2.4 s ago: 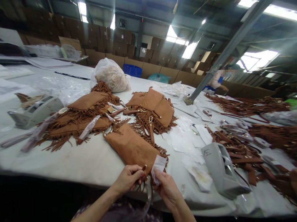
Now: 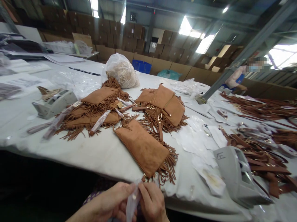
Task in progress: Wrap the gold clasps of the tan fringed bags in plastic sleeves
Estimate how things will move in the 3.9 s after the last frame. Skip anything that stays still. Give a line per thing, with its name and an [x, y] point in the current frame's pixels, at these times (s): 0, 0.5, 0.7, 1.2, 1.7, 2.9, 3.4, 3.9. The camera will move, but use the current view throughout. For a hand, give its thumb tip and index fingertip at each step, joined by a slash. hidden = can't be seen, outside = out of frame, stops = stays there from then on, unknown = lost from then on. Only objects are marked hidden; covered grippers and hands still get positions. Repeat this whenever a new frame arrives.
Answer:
tan fringed bag with wrist strap: [143, 149] [142, 147] [142, 147] [143, 148] [143, 148] [136, 156] stops
translucent plastic sleeve: [133, 200] [129, 195] [130, 192] [139, 202] [136, 194] [120, 201] [121, 203] [127, 200]
left hand: [136, 180]/[139, 196] [138, 182]/[131, 196] [138, 180]/[134, 193] [140, 196]/[139, 198] [136, 186]/[136, 194] [125, 192]/[120, 207] [133, 188]/[127, 198] [135, 185]/[133, 196]
right hand: [142, 189]/[137, 185] [151, 177]/[149, 168] [151, 177]/[149, 170] [150, 182]/[146, 176] [145, 185]/[143, 172] [135, 196]/[130, 189] [139, 199]/[136, 189] [136, 192]/[133, 205]

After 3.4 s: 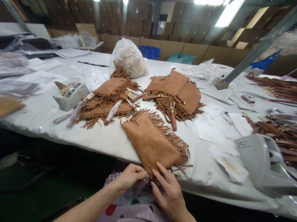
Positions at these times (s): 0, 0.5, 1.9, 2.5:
translucent plastic sleeve: [141, 184] [145, 182] [145, 180] [146, 176]
right hand: [157, 181]/[154, 173] [153, 175]/[152, 186] [153, 171]/[152, 182] [149, 173]/[151, 183]

